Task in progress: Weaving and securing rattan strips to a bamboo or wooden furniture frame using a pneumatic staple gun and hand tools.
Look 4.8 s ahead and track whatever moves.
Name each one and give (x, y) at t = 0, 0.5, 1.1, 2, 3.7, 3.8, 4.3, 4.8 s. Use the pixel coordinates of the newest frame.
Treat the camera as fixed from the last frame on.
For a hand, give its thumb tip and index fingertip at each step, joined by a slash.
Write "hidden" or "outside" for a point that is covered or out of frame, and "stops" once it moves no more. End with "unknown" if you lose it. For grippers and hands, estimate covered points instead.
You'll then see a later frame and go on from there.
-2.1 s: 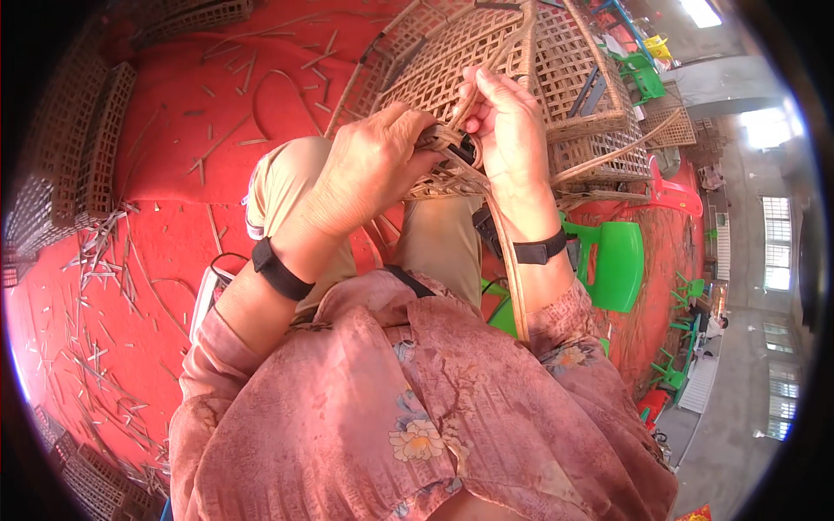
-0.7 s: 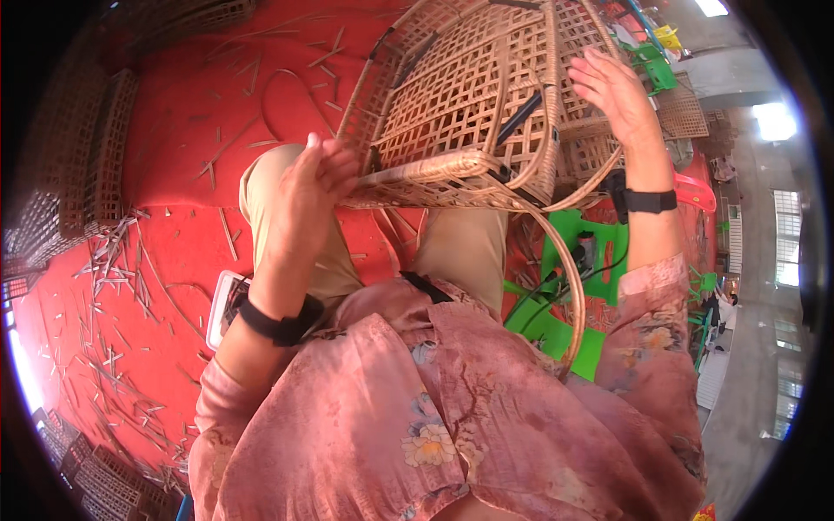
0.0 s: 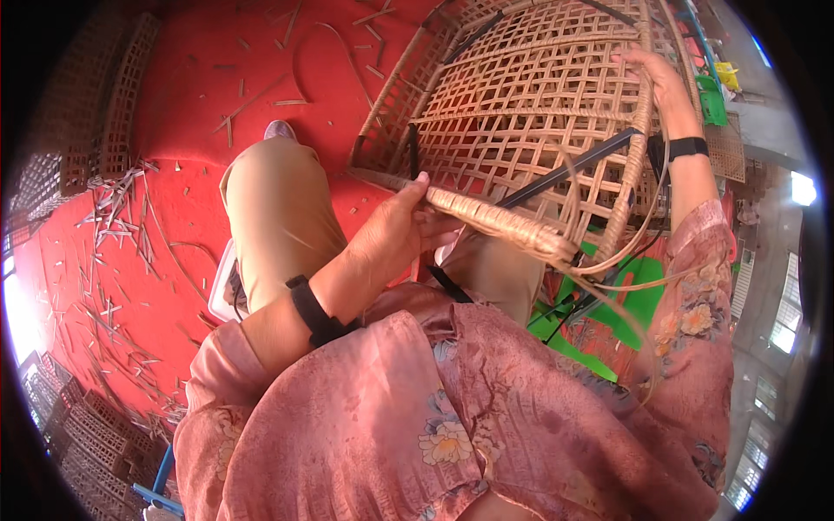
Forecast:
woven rattan basket frame: (521, 124) (545, 115) (572, 137) (560, 149) (551, 164) (548, 168) (551, 198) (561, 208)
short rattan strip end: (572, 195) (572, 195) (572, 195) (572, 195) (572, 195) (572, 195) (572, 195) (495, 218)
left hand: (425, 177)/(445, 197) (406, 177)/(428, 184) (449, 250)/(457, 246) (465, 233)/(462, 224) (431, 154)/(438, 161) (438, 159)/(445, 167) (490, 236)/(484, 226) (493, 245)/(486, 251)
right hand: (618, 53)/(620, 43) (664, 47)/(667, 34) (669, 161)/(686, 146) (670, 162)/(682, 146) (666, 142)/(673, 132) (667, 145)/(673, 135) (667, 133)/(667, 129) (667, 137)/(663, 139)

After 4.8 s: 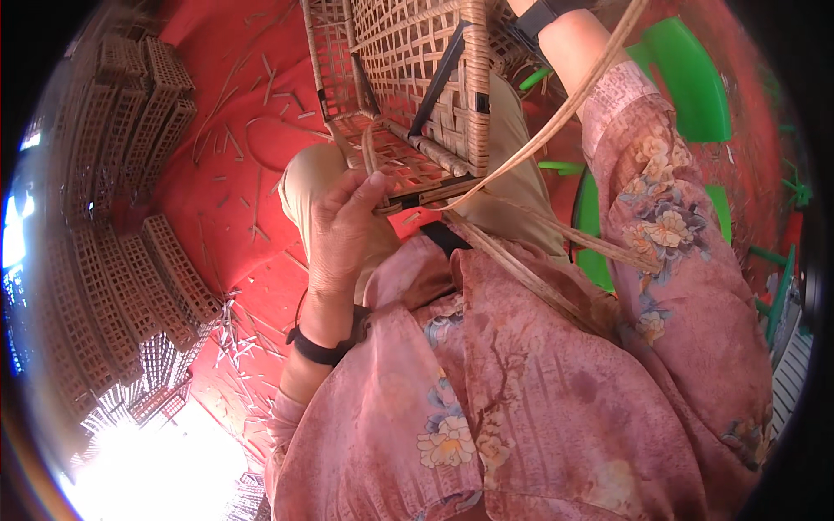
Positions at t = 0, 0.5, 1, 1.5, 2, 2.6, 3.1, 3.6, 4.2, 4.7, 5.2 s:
woven rattan basket frame: (410, 85) (396, 100) (409, 101) (408, 123) (426, 119) (417, 120) (434, 64) (439, 46) (421, 52) (416, 56) (416, 114)
pink-handled snips: hidden hidden hidden hidden hidden hidden hidden (639, 249) (631, 231) (631, 229) (617, 213)
short rattan strip end: (370, 154) (370, 160) (390, 162) (427, 150) (452, 208) (502, 202) (405, 147) (389, 156) (382, 152) (373, 156) (370, 178)
left hand: (380, 177)/(393, 183) (380, 180)/(394, 183) (406, 191)/(416, 196) (384, 182)/(419, 196) (389, 185)/(420, 198) (400, 192)/(416, 193) (425, 216)/(430, 211) (368, 197)/(376, 187) (357, 196)/(367, 203) (356, 199)/(368, 197) (377, 191)/(385, 198)
right hand: outside outside (397, 167)/(399, 170) (422, 36)/(398, 43) (486, 203)/(500, 224) (498, 154)/(485, 175) (531, 70)/(507, 61) (617, 214)/(624, 214) (620, 228)/(619, 232) (618, 220)/(625, 223) (647, 236)/(651, 242)

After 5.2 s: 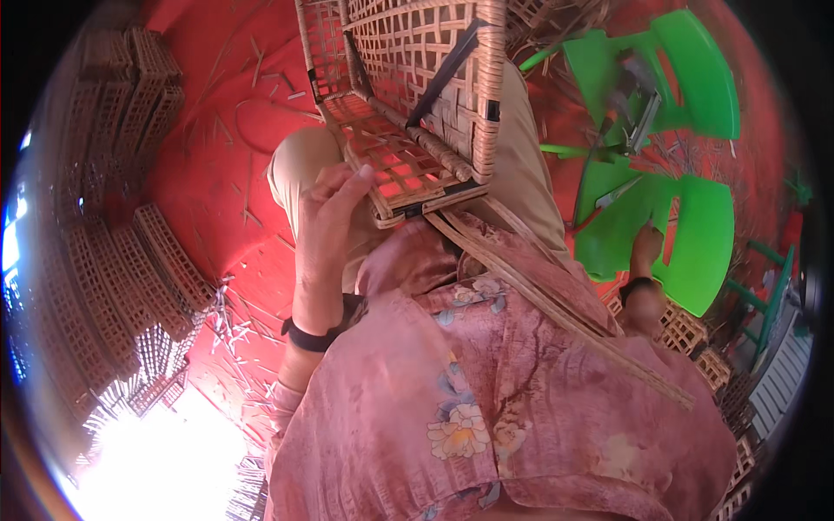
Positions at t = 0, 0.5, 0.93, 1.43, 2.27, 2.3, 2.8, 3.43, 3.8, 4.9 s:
woven rattan basket frame: (404, 91) (404, 100) (403, 98) (405, 97) (407, 108) (406, 109) (401, 108) (403, 103) (414, 80) (398, 104)
pink-handled snips: (617, 198) (587, 164) (571, 162) (468, 192) (443, 200) (443, 200) (437, 203) (443, 196) (653, 190) hidden
metal knife with red tassel: (606, 202) (606, 202) (606, 202) (606, 202) (606, 202) (606, 202) (606, 202) (606, 202) (606, 202) (622, 210)
short rattan strip end: (354, 159) (361, 159) (359, 154) (356, 148) (353, 150) (353, 151) (355, 146) (324, 119) hidden hidden
left hand: (362, 172)/(372, 179) (374, 168)/(381, 179) (376, 170)/(379, 181) (379, 171)/(375, 188) (370, 170)/(378, 169) (368, 170)/(376, 169) (374, 163)/(384, 164) (326, 147)/(355, 140) (361, 200)/(368, 195) (381, 246)/(383, 225)
right hand: (647, 223)/(651, 229) (615, 189)/(610, 181) (583, 202)/(564, 167) (501, 197)/(488, 220) (446, 217)/(499, 238) (446, 216)/(500, 238) (432, 228)/(489, 244) (444, 240)/(462, 223) (641, 187)/(634, 192) (629, 207)/(626, 213)

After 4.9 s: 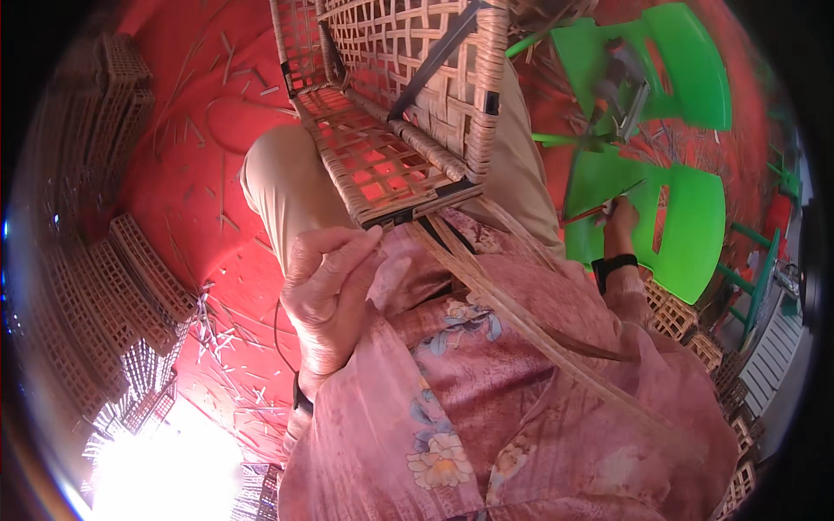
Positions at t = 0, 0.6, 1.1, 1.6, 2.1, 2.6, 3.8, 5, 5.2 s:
woven rattan basket frame: (391, 98) (383, 99) (379, 101) (378, 98) (375, 97) (375, 101) (392, 39) (388, 108) (383, 105)
metal knife with red tassel: (612, 202) (476, 179) (460, 201) (418, 228) (392, 208) (390, 209) hidden (407, 152) (415, 146)
left hand: (374, 254)/(375, 233) (389, 260)/(385, 229) (388, 258)/(389, 228) (389, 252)/(385, 228) (377, 229)/(372, 217) (377, 237)/(371, 218) (369, 233)/(365, 224) (350, 205)/(352, 194) (320, 196)/(348, 190)
right hand: (619, 197)/(615, 204) (526, 181)/(518, 164) (519, 206)/(505, 191) (502, 284)/(485, 252) (466, 224)/(470, 213) (468, 223)/(469, 210) (490, 192)/(417, 158) (469, 177)/(451, 157) (473, 174)/(460, 157)

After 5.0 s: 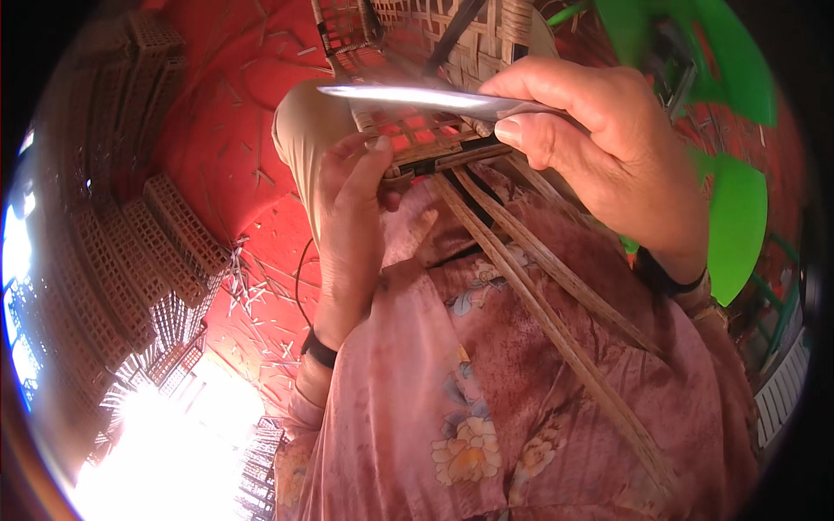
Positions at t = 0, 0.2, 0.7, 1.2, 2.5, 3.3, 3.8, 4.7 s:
woven rattan basket frame: (424, 59) (418, 54) (432, 25) (438, 3) (431, 33) (448, 40) (445, 24) (448, 28)
metal knife with red tassel: (443, 100) (451, 97) (474, 66) (671, 157) hidden hidden hidden hidden
gray pneumatic staple gun: (674, 72) (674, 72) (674, 72) (674, 72) (698, 52) (663, 25) (684, 25) (567, 71)
left hand: (382, 156)/(386, 147) (350, 146)/(382, 143) (381, 161)/(368, 138) (380, 152)/(368, 133) (335, 129)/(368, 122) (372, 83)/(389, 88) (393, 76)/(405, 81) (421, 83)/(429, 86)
right hand: (508, 125)/(489, 103) (514, 124)/(499, 106) (537, 116)/(533, 82) (659, 161)/(666, 155) (660, 88)/(671, 89) (682, 55)/(682, 50) (724, 156)/(693, 89) (525, 77)/(547, 89)

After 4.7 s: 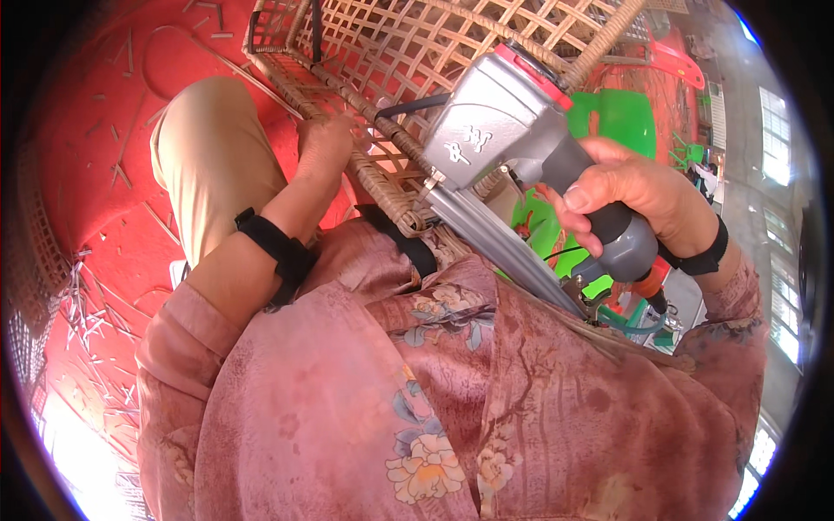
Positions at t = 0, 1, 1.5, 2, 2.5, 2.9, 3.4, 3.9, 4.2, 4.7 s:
woven rattan basket frame: (404, 72) (404, 81) (400, 84) (398, 82) (388, 96) (387, 93) (390, 103) (389, 109) (377, 53) (367, 105)
gray pneumatic staple gun: (528, 163) (505, 156) (495, 166) (517, 165) (634, 197) (600, 186) (543, 146) (547, 134) (549, 140) (548, 145)
left hand: (351, 116)/(355, 121) (327, 100)/(342, 119) (328, 101)/(342, 119) (333, 99)/(352, 117) (327, 140)/(346, 153) (341, 210)/(332, 210) (331, 250)/(299, 213) (329, 264)/(293, 226) (280, 269)/(255, 230) (262, 187)/(272, 198)
right hand: (572, 197)/(551, 194) (555, 192)/(537, 193) (546, 199)/(531, 201) (560, 207)/(532, 203) (630, 261)/(593, 193) (591, 202)/(582, 176) (523, 162)/(548, 148) (521, 145)/(546, 139) (522, 171)/(546, 171) (513, 251)/(515, 251)

